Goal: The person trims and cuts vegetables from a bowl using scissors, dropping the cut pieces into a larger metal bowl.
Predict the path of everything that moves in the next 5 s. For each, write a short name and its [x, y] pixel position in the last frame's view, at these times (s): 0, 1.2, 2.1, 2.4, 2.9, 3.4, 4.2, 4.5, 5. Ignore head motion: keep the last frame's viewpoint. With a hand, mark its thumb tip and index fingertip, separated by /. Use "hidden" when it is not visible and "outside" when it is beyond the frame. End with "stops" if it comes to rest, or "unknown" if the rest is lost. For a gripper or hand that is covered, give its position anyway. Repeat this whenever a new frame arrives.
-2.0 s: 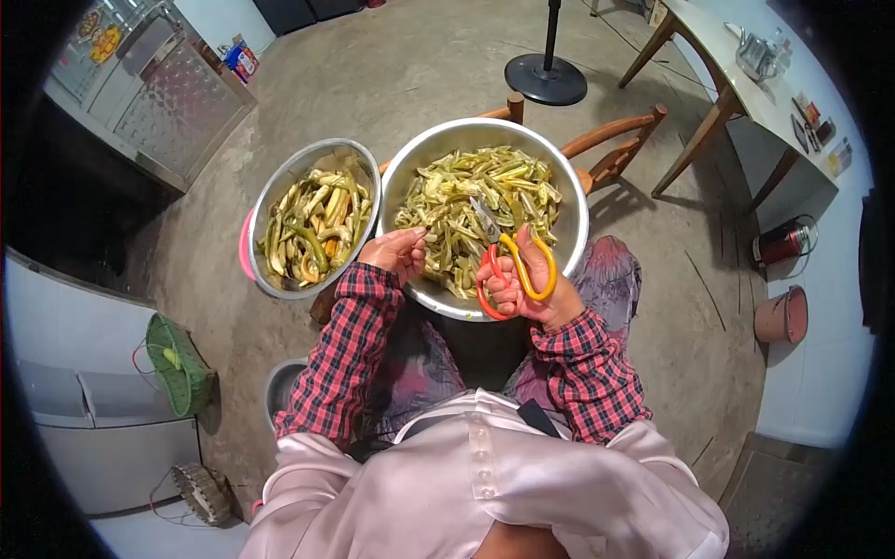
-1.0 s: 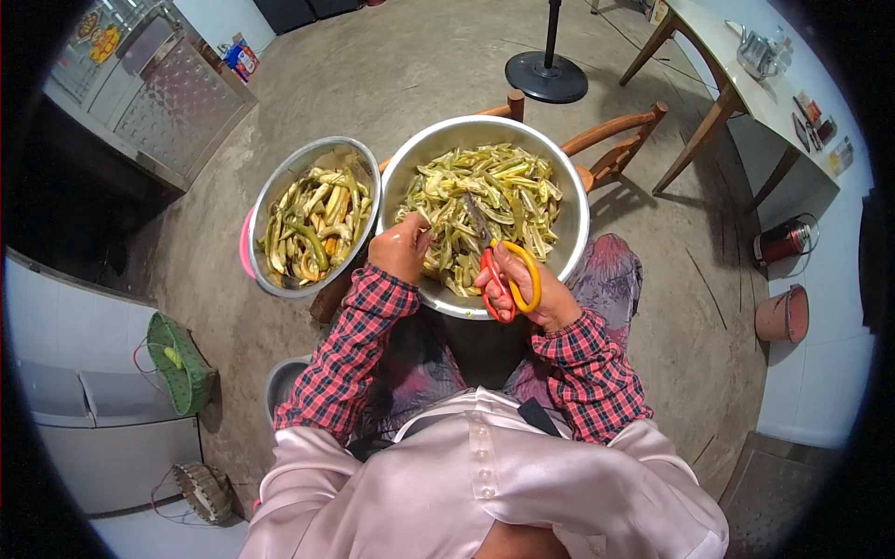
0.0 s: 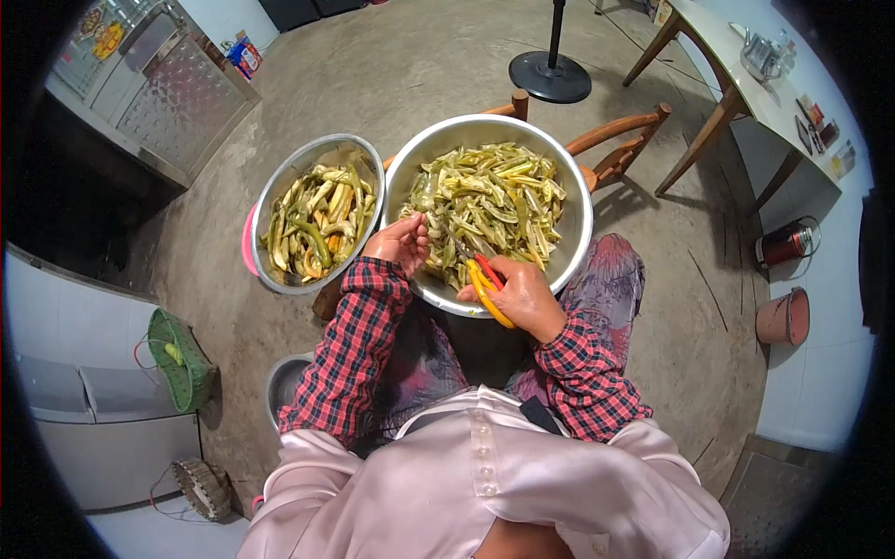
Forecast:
red and yellow handled scissors: [475, 270] [478, 266] [479, 266] [480, 262] [479, 262] [481, 262] [485, 256] [493, 253] [509, 250]
short pale green pepper: [425, 208] [430, 218] [433, 224] [429, 218] [430, 219] [430, 219] [434, 224] [427, 222] [329, 261]
left hand: [413, 214]/[421, 218] [423, 217]/[418, 220] [422, 218]/[419, 224] [417, 215]/[417, 222] [420, 213]/[420, 220] [420, 213]/[420, 219] [426, 216]/[425, 221] [416, 216]/[415, 221] [327, 260]/[329, 265]
right hand: [463, 298]/[488, 279] [464, 293]/[496, 274] [466, 291]/[495, 274] [464, 289]/[497, 263] [464, 289]/[494, 261] [466, 286]/[494, 263] [472, 279]/[501, 259] [478, 271]/[509, 269] [493, 259]/[522, 265]

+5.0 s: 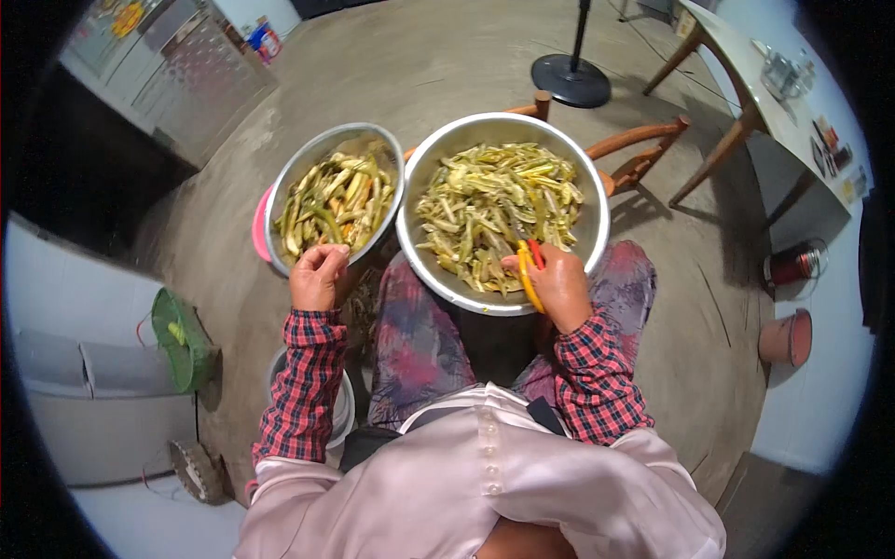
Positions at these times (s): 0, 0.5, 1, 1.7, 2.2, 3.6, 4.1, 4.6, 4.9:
red and yellow handled scissors: [526, 250] [522, 240] [516, 252] [506, 253] stops
short pale green pepper: [344, 249] [358, 338] hidden hidden hidden hidden hidden hidden hidden
long green pepper: [329, 221] [329, 221] [318, 217] [338, 200] [468, 212] [476, 229] [478, 229] [478, 240] [479, 244]
left hand: [342, 248]/[343, 253] [331, 352]/[327, 350] [334, 230]/[321, 235] [346, 221]/[340, 198] [473, 263]/[456, 202] [481, 271]/[465, 218] [487, 270]/[466, 217] [478, 273]/[466, 220] [474, 275]/[467, 223]
right hand: [510, 258]/[538, 266] [507, 257]/[532, 251] [497, 262]/[526, 253] [489, 268]/[513, 257] [484, 286]/[507, 263] [481, 287]/[514, 260] [482, 285]/[515, 256] [497, 273]/[517, 266] [496, 276]/[520, 275]

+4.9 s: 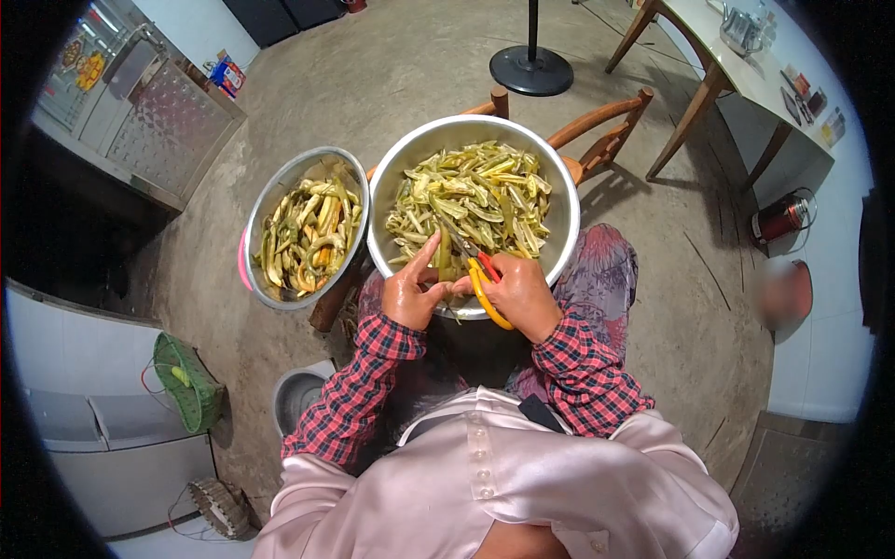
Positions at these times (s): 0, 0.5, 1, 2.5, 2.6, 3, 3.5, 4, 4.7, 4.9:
long green pepper: [446, 252] [451, 253] [427, 240] [450, 244] [450, 244] [424, 238] [437, 243] stops
left hand: [447, 283]/[432, 233] [453, 293]/[442, 236] [433, 274]/[418, 227] [448, 266]/[445, 246] [448, 265]/[448, 247] [420, 247]/[420, 230] [435, 258]/[420, 238] stops
right hand: [468, 282]/[493, 277] [468, 273]/[483, 270] [464, 281]/[490, 271] [465, 274]/[487, 279] [466, 273]/[486, 281] [463, 280]/[490, 273] [455, 295]/[487, 248] [454, 302]/[486, 257] [452, 300]/[483, 265] [448, 300]/[477, 271]

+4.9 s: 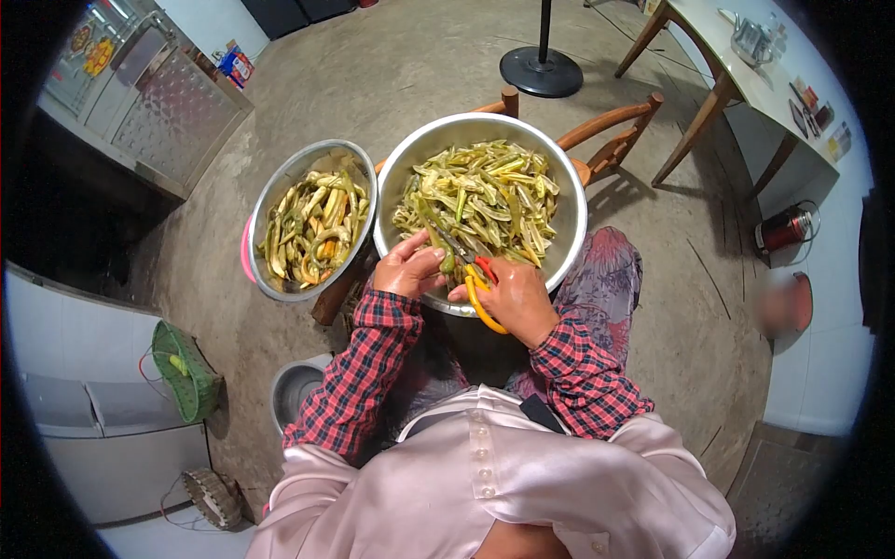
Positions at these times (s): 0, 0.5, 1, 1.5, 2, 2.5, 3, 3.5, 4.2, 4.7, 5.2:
long green pepper: [441, 243] [449, 248] [453, 246] [428, 220] [426, 217] [424, 217] [434, 226] [445, 232] [424, 222] [439, 235] [441, 233]
left hand: [438, 252]/[423, 235] [446, 260]/[435, 242] [448, 260]/[445, 242] [430, 244]/[427, 231] [433, 238]/[421, 226] [430, 241]/[420, 229] [434, 243]/[428, 230] [441, 249]/[439, 237] [425, 241]/[419, 217] [436, 247]/[440, 228] [435, 247]/[441, 230]
right hand: [453, 298]/[483, 269] [465, 283]/[493, 262] [473, 273]/[495, 273] [462, 282]/[487, 272] [453, 300]/[485, 273] [460, 289]/[464, 286] [458, 286]/[477, 282] [466, 274]/[472, 283] [465, 277]/[487, 278] [458, 290]/[487, 270] [463, 282]/[479, 281]

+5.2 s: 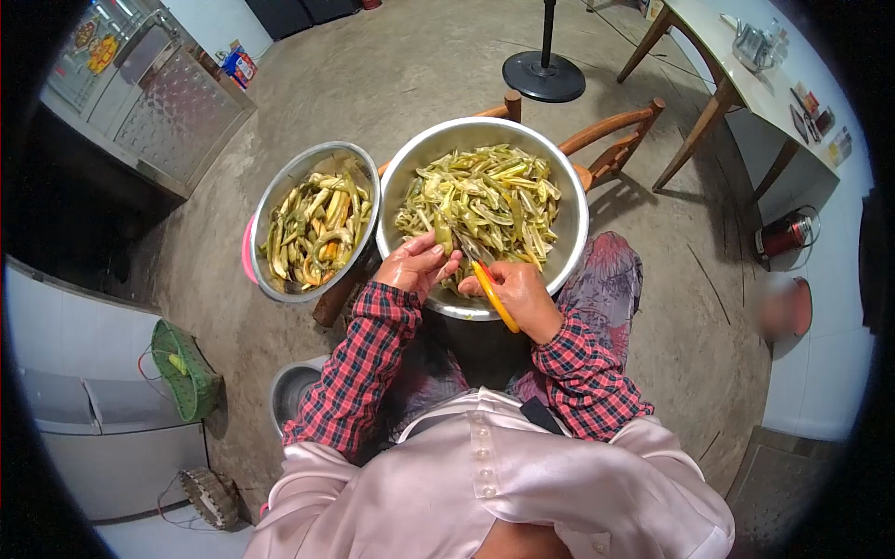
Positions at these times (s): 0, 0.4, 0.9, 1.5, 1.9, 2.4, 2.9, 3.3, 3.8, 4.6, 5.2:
long green pepper: [445, 236] [445, 233] [442, 233] [432, 220] [429, 221] [430, 219] [434, 226] [442, 236] [431, 224] [418, 216] [429, 230]
left hand: [439, 250]/[444, 233] [442, 250]/[447, 236] [436, 249]/[446, 235] [434, 240]/[426, 228] [437, 240]/[426, 232] [438, 238]/[429, 233] [443, 245]/[433, 240] [442, 255]/[432, 250] [433, 250]/[429, 243] [420, 231]/[417, 230] [425, 231]/[426, 234]
right hand: [466, 284]/[481, 283] [464, 279]/[481, 285] [477, 266]/[479, 286] [456, 295]/[488, 263] [453, 296]/[489, 247] [453, 297]/[489, 258] [455, 290]/[487, 261] [458, 288]/[483, 273] [470, 275]/[494, 271] [463, 295]/[493, 272] [465, 296]/[490, 264]

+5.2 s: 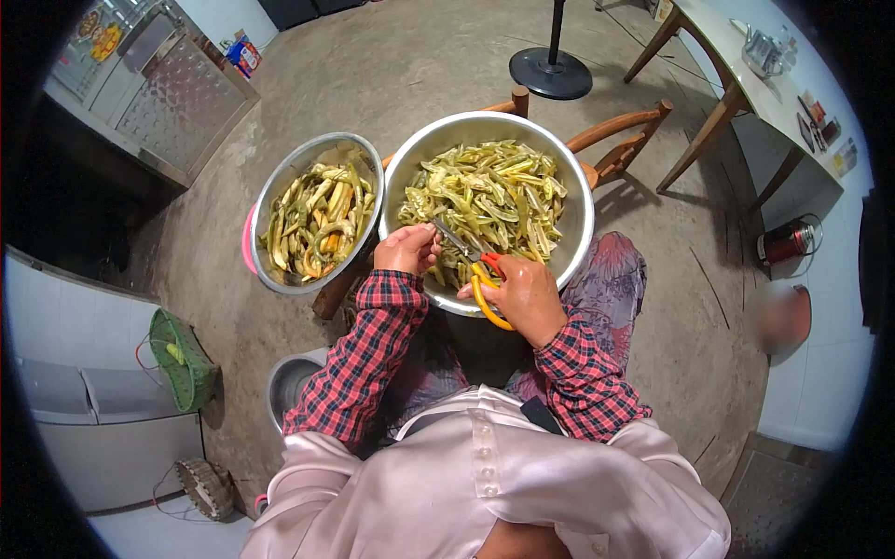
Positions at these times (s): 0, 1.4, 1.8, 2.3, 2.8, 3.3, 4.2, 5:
red and yellow handled scissors: [478, 266] [479, 263] [486, 256] [489, 250] [471, 263] stops
long green pepper: [432, 225] [442, 232] [432, 225] [414, 210] [416, 197] [416, 205] [418, 217] [418, 223]
left hand: [429, 226]/[430, 228] [435, 232]/[436, 234] [426, 233]/[427, 235] [409, 225]/[416, 228] [404, 220]/[414, 223] [407, 219]/[413, 223] stops
right hand: [468, 293]/[493, 261] [467, 282]/[482, 277] [474, 269]/[481, 278] [506, 244]/[483, 287] [464, 291]/[475, 288] [462, 297]/[483, 274] [460, 295]/[492, 272] [464, 294]/[493, 271]

